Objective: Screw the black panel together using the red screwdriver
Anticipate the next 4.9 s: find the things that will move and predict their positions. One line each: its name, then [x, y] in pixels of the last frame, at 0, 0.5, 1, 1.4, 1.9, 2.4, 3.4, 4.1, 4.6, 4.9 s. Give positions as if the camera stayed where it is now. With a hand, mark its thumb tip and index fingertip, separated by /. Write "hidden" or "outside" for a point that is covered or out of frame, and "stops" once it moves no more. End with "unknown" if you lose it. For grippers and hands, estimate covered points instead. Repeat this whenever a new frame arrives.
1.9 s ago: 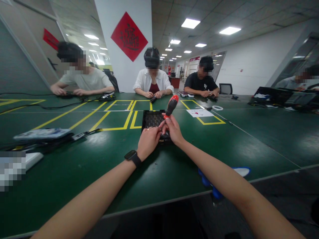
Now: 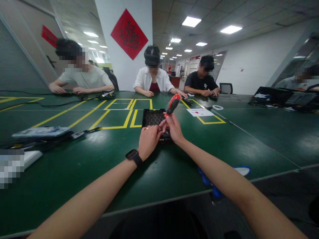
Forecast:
red and black screwdriver: [169, 113] [169, 112] [170, 113] [170, 113] [169, 113] [170, 113] [172, 118] [177, 119] stops
left hand: [162, 132]/[161, 132] [161, 131]/[162, 131] [164, 134]/[161, 134] [162, 132]/[161, 133] [162, 132]/[161, 133] [163, 133]/[161, 132] [173, 148]/[168, 151] [153, 127]/[150, 128] [157, 129]/[154, 130] [154, 130]/[154, 130]
right hand: [169, 117]/[165, 114] [168, 117]/[165, 115] [168, 118]/[168, 116] [171, 117]/[167, 114] [170, 117]/[167, 115] [170, 117]/[166, 115] [169, 120]/[169, 117] [179, 116]/[176, 119] [179, 116]/[178, 121] [179, 116]/[178, 121]

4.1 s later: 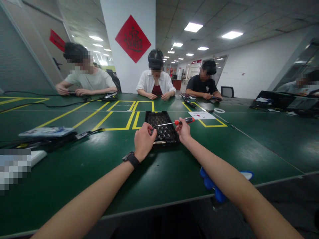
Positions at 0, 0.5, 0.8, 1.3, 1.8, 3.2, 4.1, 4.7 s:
left hand: [155, 130]/[152, 130] [159, 132]/[156, 133] [156, 132]/[156, 133] [156, 133]/[156, 134] [156, 134]/[156, 135] [164, 134]/[162, 137] [166, 135]/[164, 140] [165, 135]/[163, 140]

